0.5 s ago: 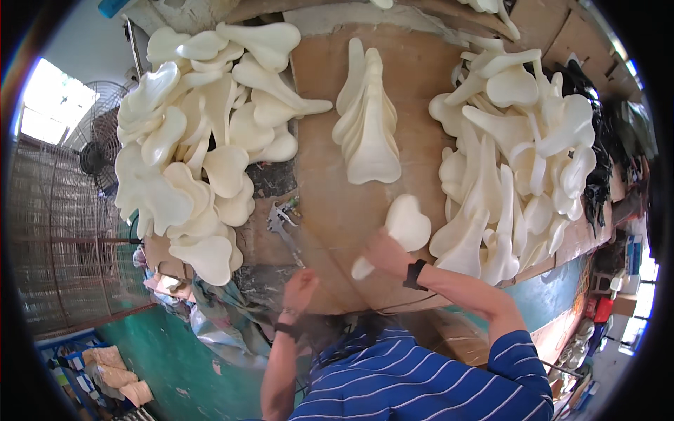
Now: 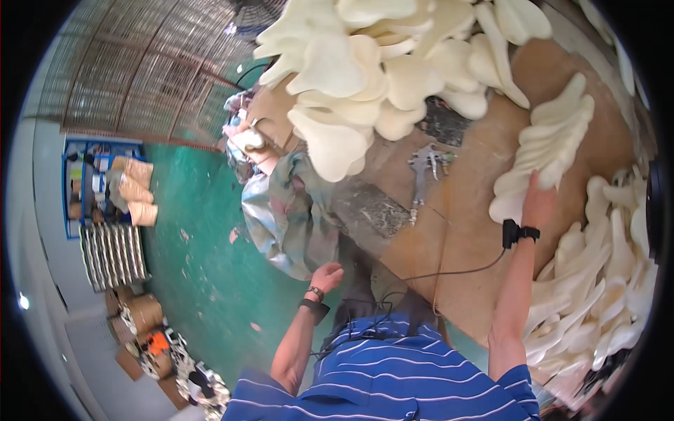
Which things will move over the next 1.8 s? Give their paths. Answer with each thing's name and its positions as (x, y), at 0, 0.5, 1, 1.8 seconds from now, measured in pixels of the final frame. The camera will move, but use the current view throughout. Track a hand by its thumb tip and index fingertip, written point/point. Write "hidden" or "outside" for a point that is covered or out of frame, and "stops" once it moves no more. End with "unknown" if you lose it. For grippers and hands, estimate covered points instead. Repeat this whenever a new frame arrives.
cream foam saddle pad: (516, 194) (470, 200) hidden hidden
striped woven sack: (290, 216) (311, 210) (357, 221) (332, 233)
left hand: (341, 271)/(339, 267) (326, 263)/(325, 261) (299, 228)/(291, 225) (337, 265)/(334, 263)
right hand: (536, 172)/(554, 184) (413, 249)/(414, 236) (330, 237)/(325, 232) (312, 264)/(315, 264)

